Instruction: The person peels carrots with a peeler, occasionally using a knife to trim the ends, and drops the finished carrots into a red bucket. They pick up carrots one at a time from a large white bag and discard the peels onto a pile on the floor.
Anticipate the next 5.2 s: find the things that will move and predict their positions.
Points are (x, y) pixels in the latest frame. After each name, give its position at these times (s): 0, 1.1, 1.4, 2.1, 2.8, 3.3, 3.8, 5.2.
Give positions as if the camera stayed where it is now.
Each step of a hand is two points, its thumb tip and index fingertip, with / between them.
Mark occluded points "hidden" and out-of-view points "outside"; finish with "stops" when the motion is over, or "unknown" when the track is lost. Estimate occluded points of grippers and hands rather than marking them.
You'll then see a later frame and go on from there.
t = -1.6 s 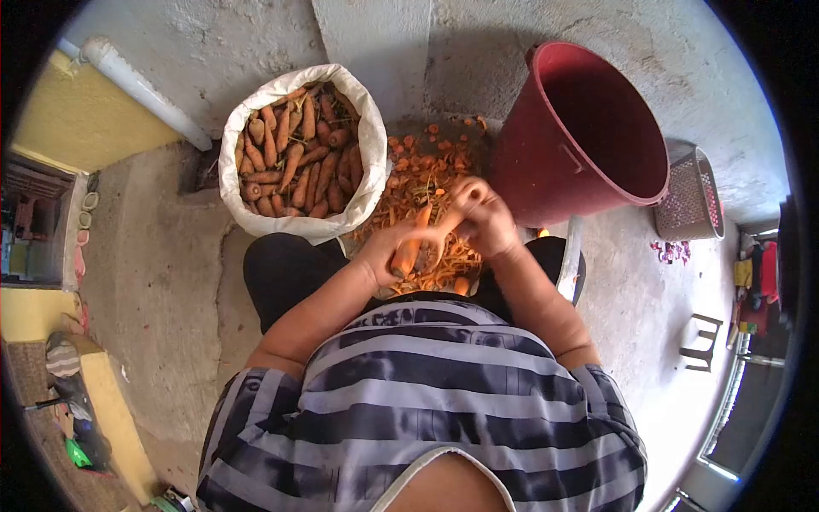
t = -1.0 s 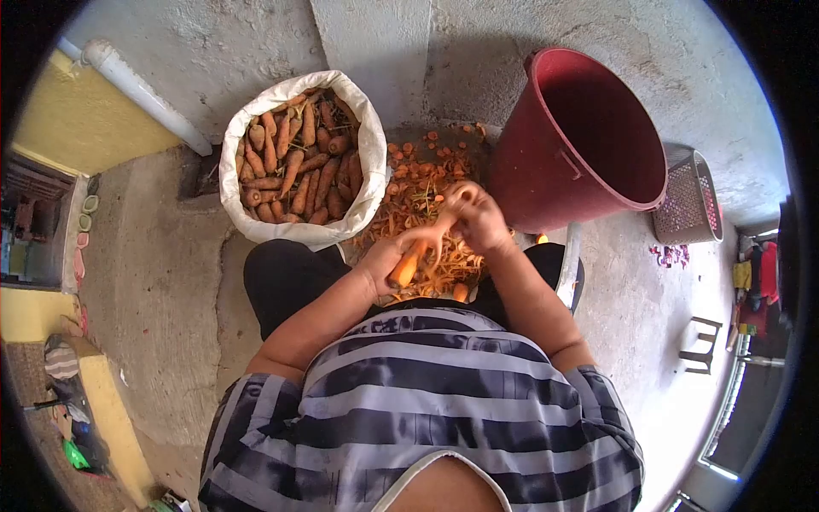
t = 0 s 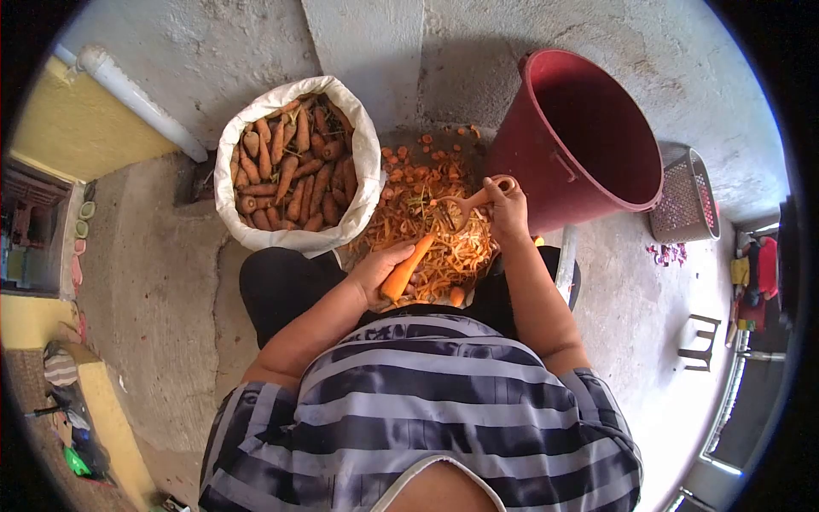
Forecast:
peach Y-shaped peeler: (470, 204) (467, 211) (433, 262) (404, 225) (416, 241) hidden hidden (389, 212)
large knife with black handle: (564, 283) (564, 283) (564, 283) (562, 304) (447, 239) (443, 235) (431, 226) (457, 212)
slender carrot: (406, 269) (403, 262) (414, 258) (422, 246) (423, 250) (411, 245) (416, 242) (435, 224)
left hand: (407, 243)/(422, 249) (403, 238)/(419, 245) (422, 237)/(437, 244) (434, 261)/(433, 246) (422, 253)/(440, 228) (418, 211)/(429, 213) (416, 212)/(431, 216) (421, 231)/(425, 225)
right hand: (486, 179)/(488, 179) (481, 201)/(482, 198) (457, 290)/(462, 258) (551, 291)/(550, 272) (442, 234)/(434, 259) (418, 280)/(456, 241) (410, 268)/(452, 225) (466, 207)/(451, 232)

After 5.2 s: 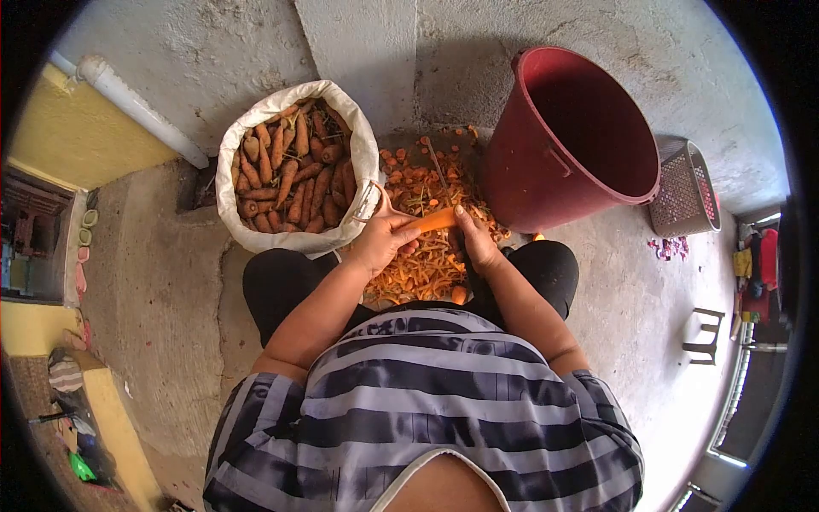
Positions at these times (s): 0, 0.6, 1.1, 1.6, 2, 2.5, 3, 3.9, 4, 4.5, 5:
peach Y-shaped peeler: (386, 211) (382, 211) (315, 195) (320, 176) (336, 154) (330, 155) (395, 167) (459, 213) (459, 209) (427, 248) (424, 226)
large knife with black handle: (453, 210) (459, 215) (585, 168) (549, 284) (540, 250) (539, 218) (555, 280) stops
slender carrot: (431, 221) (423, 226) (573, 98) hidden hidden hidden hidden hidden hidden hidden hidden
medium tapered carrot: hidden hidden hidden hidden hidden hidden (394, 194) (385, 218) (382, 223) (397, 225) (403, 235)
left hand: (418, 229)/(422, 223) (417, 234)/(417, 223) (340, 211)/(336, 213) (333, 193)/(327, 187) (344, 167)/(338, 166) (344, 166)/(337, 165) (400, 210)/(401, 187) (377, 216)/(384, 212) (377, 220)/(386, 217) (387, 213)/(401, 221) (395, 219)/(408, 226)
right hand: (461, 204)/(448, 229) (457, 211)/(448, 229) (595, 141)/(591, 143) (536, 295)/(565, 281) (536, 266)/(556, 249) (525, 240)/(537, 225) (431, 189)/(439, 179) (459, 222)/(459, 202) (458, 222)/(463, 188) (447, 254)/(448, 233) (439, 207)/(452, 190)

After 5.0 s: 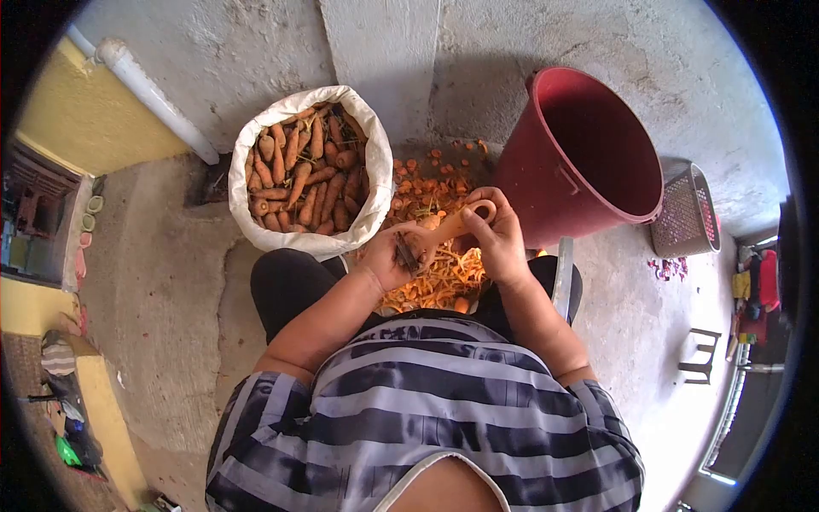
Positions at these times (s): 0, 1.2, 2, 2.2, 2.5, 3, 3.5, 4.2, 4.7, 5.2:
peach Y-shaped peeler: (443, 232) (507, 189) (473, 217) (445, 238) (496, 200) (496, 205) (474, 204) (439, 240) (504, 197) (500, 198)
medium tapered carrot: (418, 241) (417, 243) (419, 249) (422, 261) (416, 252) (420, 257) (430, 261) (425, 256) (426, 252) (439, 257)
left hand: (412, 225)/(424, 232) (412, 229)/(432, 233) (416, 228)/(437, 236) (421, 232)/(441, 240) (413, 234)/(432, 239) (419, 238)/(436, 244) (428, 241)/(444, 252) (425, 224)/(441, 230) (425, 231)/(446, 237) (436, 239)/(453, 247)
right hand: (459, 214)/(471, 199) (519, 172)/(528, 172) (491, 179)/(498, 189) (452, 193)/(460, 199) (512, 172)/(518, 180) (508, 179)/(515, 184) (489, 173)/(493, 177) (446, 193)/(450, 197) (525, 174)/(525, 178) (515, 164)/(519, 176)

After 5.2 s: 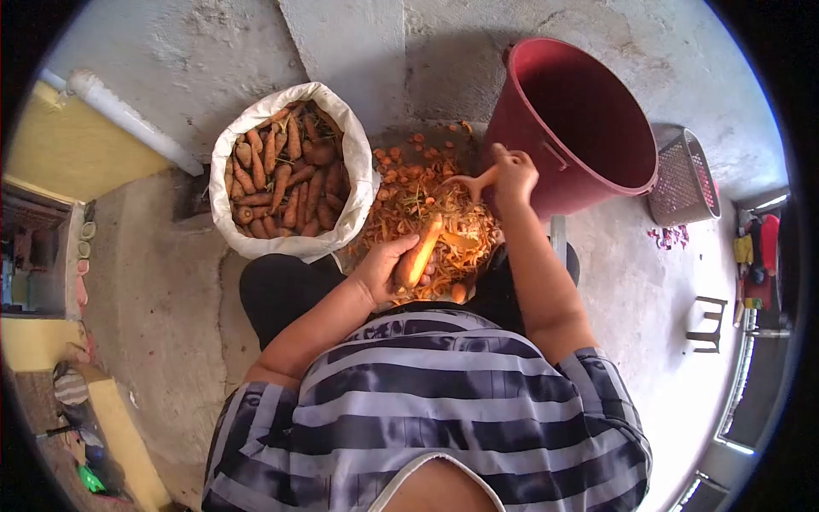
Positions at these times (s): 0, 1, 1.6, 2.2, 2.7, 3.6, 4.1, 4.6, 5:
peach Y-shaped peeler: (482, 182) (458, 208) (489, 186) (492, 186) (487, 185) (472, 226) (511, 195) (452, 243) (435, 232)
large knife with black handle: (558, 246) (558, 246) (558, 246) (558, 246) (558, 246) (558, 246) (558, 246) (574, 284) (574, 290)
medium tapered carrot: (420, 252) (429, 252) (433, 250) (428, 243) (434, 243) (453, 239) (460, 231) (448, 236) (442, 240)
left hand: (414, 234)/(434, 240) (429, 231)/(448, 235) (432, 227)/(450, 233) (426, 217)/(444, 225) (432, 221)/(450, 225) (450, 209)/(468, 220) (457, 204)/(477, 223) (454, 224)/(462, 233) (456, 241)/(456, 238)
right hand: (496, 144)/(501, 156) (469, 162)/(475, 173) (503, 153)/(510, 162) (505, 155)/(509, 164) (502, 153)/(507, 164) (475, 175)/(483, 186) (526, 176)/(533, 176) (557, 291)/(579, 283) (567, 292)/(568, 284)

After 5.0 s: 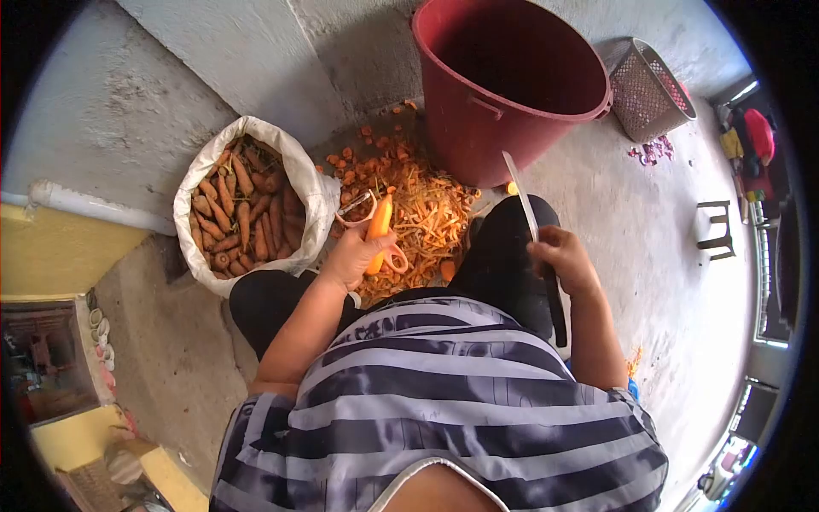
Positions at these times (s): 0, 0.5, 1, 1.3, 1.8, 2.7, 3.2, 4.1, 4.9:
peach Y-shaped peeler: (369, 229) (364, 210) (361, 214) hidden hidden (368, 231) (349, 208) (243, 195) (277, 197)
large knife with black handle: (537, 243) (421, 199) (402, 199) (400, 191) (388, 198) (405, 196) (410, 204) (525, 218) (502, 209)
medium tapered carrot: (379, 234) (392, 225) (384, 222) (372, 225) (380, 224) (382, 201) (380, 206) hidden hidden
left hand: (391, 232)/(394, 227) (405, 240)/(397, 223) (388, 229)/(381, 212) (367, 198)/(374, 205) (371, 196)/(392, 204) (364, 197)/(376, 202) (378, 210)/(376, 203) (262, 198)/(263, 202) (286, 199)/(273, 196)
right hand: (530, 248)/(532, 237) (398, 213)/(424, 209) (388, 204)/(412, 202) (386, 233)/(418, 193) (379, 248)/(409, 197) (399, 182)/(398, 201) (408, 180)/(408, 210) (515, 230)/(541, 208) (490, 213)/(501, 181)

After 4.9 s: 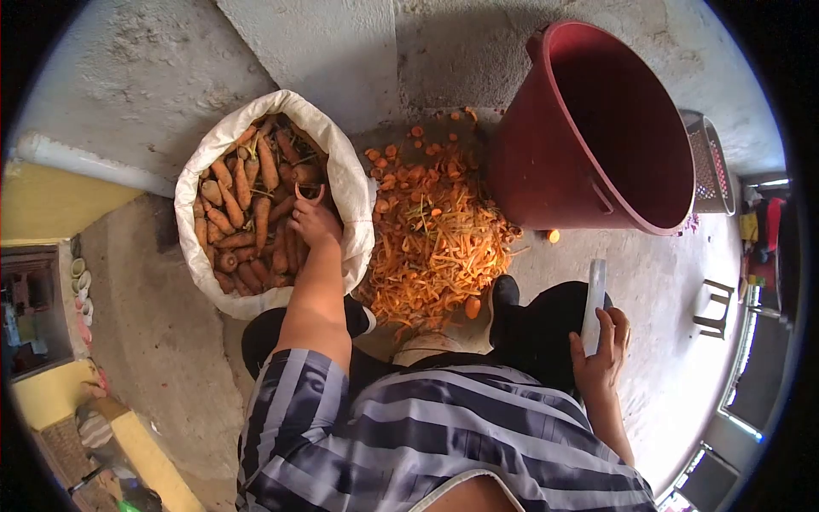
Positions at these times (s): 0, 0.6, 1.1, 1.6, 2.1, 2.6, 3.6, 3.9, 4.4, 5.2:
peach Y-shaped peeler: (311, 205) (315, 196) (285, 192) (413, 296) (503, 235) (495, 297) (535, 217) (462, 288) (504, 248) (465, 297)
large knife with black handle: (591, 335) (591, 335) (594, 331) (599, 359) stops
large thick carrot: hidden hidden hidden (406, 247) (423, 273) (438, 295) (438, 284) (438, 307) (435, 292) (440, 289)
left hand: (322, 210)/(305, 203) (324, 210)/(307, 191) (321, 205)/(298, 203) (386, 278)/(405, 240) (420, 297)/(420, 253) (419, 274)/(445, 276) stops
right hand: (580, 337)/(604, 311) (574, 335)/(599, 308) (565, 335)/(588, 308) (442, 289)/(428, 285) (528, 260)/(526, 247) (537, 269)/(528, 255) (560, 189)/(560, 197) (469, 239)/(478, 239) (522, 207)/(527, 217) (479, 238)/(487, 247)

